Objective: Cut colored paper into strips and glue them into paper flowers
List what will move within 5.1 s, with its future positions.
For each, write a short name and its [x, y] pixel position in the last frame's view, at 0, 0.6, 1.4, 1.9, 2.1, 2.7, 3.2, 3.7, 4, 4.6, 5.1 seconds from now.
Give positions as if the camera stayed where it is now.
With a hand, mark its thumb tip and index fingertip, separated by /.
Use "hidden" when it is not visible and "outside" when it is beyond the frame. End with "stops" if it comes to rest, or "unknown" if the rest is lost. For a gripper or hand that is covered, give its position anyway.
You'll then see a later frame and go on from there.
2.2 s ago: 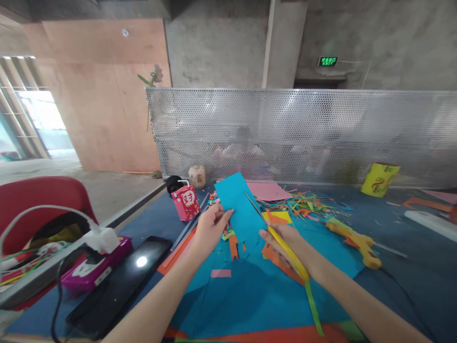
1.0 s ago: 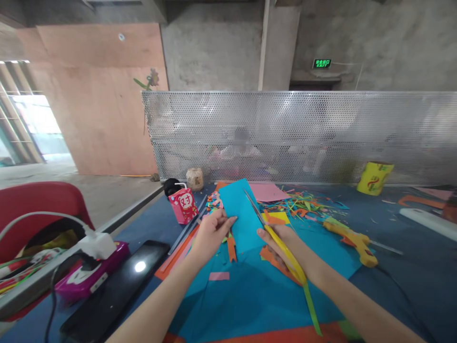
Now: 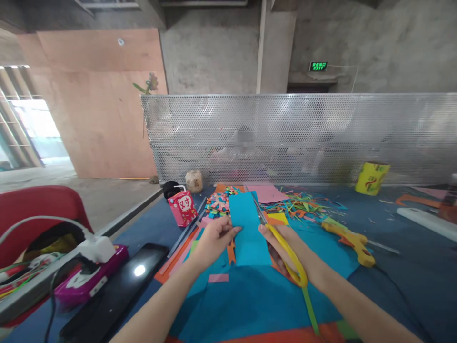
scissors with yellow and red handles: [277, 237] [284, 231] [282, 241] [281, 247] [282, 249] stops
small blue paper sheet: [248, 228] [186, 248] [186, 253] stops
narrow blue paper strip: hidden hidden hidden [228, 187] [228, 187] [230, 191] [228, 190] [224, 188] [235, 205] [230, 190] [240, 199]
left hand: [241, 227]/[229, 237] [183, 241]/[171, 249] [218, 245]/[221, 241] [240, 203]/[234, 203] [244, 201]/[239, 203] [245, 205]/[242, 209] [247, 207]/[243, 208] [248, 208]/[243, 209] stops
right hand: [254, 225]/[269, 244] [265, 225]/[278, 238] [268, 234]/[279, 244] [266, 243]/[271, 244] [265, 248]/[270, 249] [263, 250]/[276, 256] [264, 248]/[275, 256] [263, 249]/[275, 257] [263, 248]/[277, 258] stops

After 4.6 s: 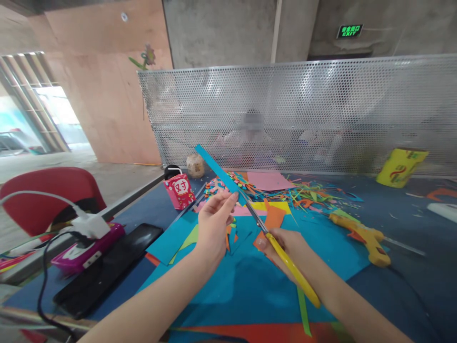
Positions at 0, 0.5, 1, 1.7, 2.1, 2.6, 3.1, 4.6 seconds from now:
narrow blue paper strip: [220, 172] [230, 183] [216, 173] [215, 172] [216, 173] [222, 177] stops

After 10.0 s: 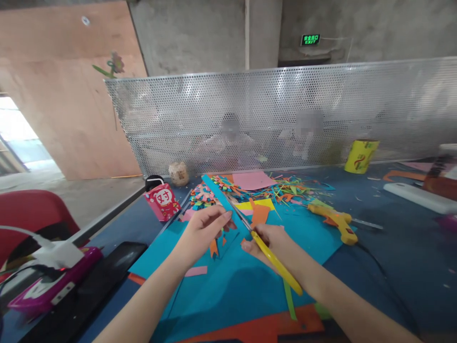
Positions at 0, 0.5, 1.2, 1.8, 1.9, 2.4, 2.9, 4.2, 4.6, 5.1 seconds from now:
scissors with yellow and red handles: [261, 244] [261, 244] [261, 243] [261, 241] [261, 241] [261, 240] [278, 207] [267, 235] stops
narrow blue paper strip: [224, 201] [226, 203] [230, 205] [234, 207] [234, 208] [237, 210] [221, 199] [240, 193] stops
left hand: [232, 213]/[231, 227] [235, 217]/[234, 231] [241, 221]/[238, 237] [248, 229]/[239, 247] [247, 230]/[240, 247] [251, 236]/[248, 251] [230, 216]/[229, 227] [225, 211]/[226, 208] [228, 212]/[217, 206] [228, 213]/[219, 208]
right hand: [238, 245]/[258, 248] [238, 244]/[256, 248] [238, 243]/[255, 246] [237, 243]/[249, 245] [236, 243]/[250, 245] [238, 239]/[250, 246] [262, 196]/[273, 216] [250, 235]/[268, 239] [252, 238]/[266, 244] [247, 238]/[265, 245]

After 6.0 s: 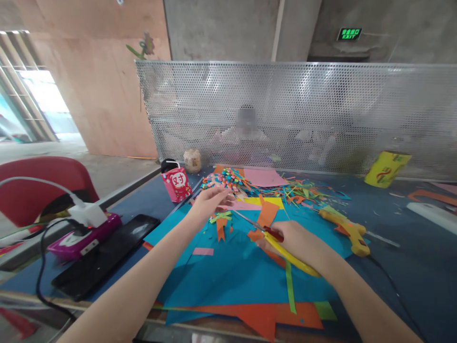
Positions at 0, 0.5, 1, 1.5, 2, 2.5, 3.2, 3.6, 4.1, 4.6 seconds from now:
scissors with yellow and red handles: [272, 239] [284, 222] [283, 224] [282, 226] [275, 241] [273, 244] [274, 243] [273, 244] [273, 244] [284, 226]
left hand: [231, 190]/[233, 193] [250, 233]/[256, 205] [258, 235]/[258, 205] [237, 196]/[232, 186] [237, 197]/[244, 195] [243, 207]/[253, 207] [240, 201]/[251, 199] [241, 202]/[252, 200] [244, 200]/[248, 195] [243, 205]/[243, 198]
right hand: [258, 240]/[277, 249] [269, 220]/[290, 231] [270, 219]/[286, 230] [268, 221]/[283, 232] [261, 240]/[270, 235] [260, 244]/[273, 244] [259, 243]/[273, 243] [259, 244]/[274, 247] [260, 245]/[280, 249] [285, 225]/[295, 232]

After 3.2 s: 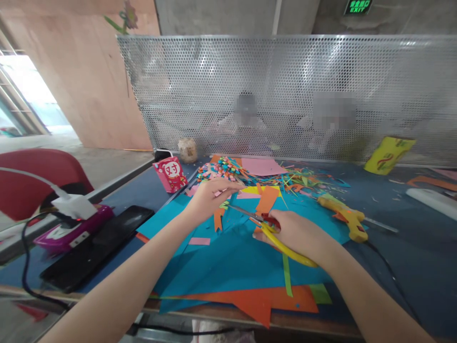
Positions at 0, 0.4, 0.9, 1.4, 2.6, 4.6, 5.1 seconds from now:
scissors with yellow and red handles: [270, 232] [269, 232] [269, 232] [281, 215] [280, 219] stops
left hand: [235, 190]/[247, 188] [236, 190]/[247, 188] [238, 188]/[243, 183] [239, 194]/[239, 187] [271, 155]/[266, 151] [230, 220]/[237, 221] [233, 221]/[239, 227]
right hand: [255, 232]/[269, 232] [254, 233]/[270, 235] [255, 234]/[276, 237] [282, 213]/[292, 220] [274, 192]/[277, 182] [310, 139]/[313, 139] [309, 150]/[309, 136]

